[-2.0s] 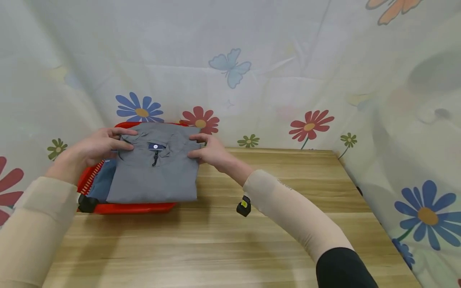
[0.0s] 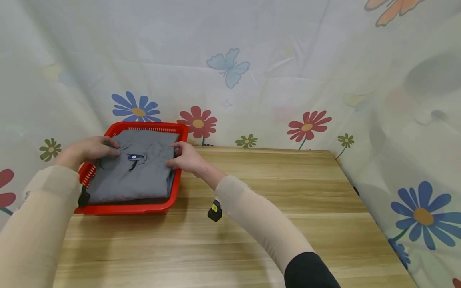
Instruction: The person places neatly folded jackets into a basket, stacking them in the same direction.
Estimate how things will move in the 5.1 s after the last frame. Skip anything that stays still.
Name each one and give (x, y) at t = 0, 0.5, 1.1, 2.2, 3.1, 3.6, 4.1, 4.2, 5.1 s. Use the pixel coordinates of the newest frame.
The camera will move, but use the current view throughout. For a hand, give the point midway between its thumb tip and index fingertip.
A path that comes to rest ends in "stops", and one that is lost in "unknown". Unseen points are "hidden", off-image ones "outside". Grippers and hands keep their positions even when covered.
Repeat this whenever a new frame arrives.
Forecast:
left hand: (118, 150) (108, 146) (136, 146) (199, 170) (220, 177) (221, 172) unknown
right hand: (167, 154) (177, 158) (195, 172) (219, 181) (231, 174) (235, 169) stops

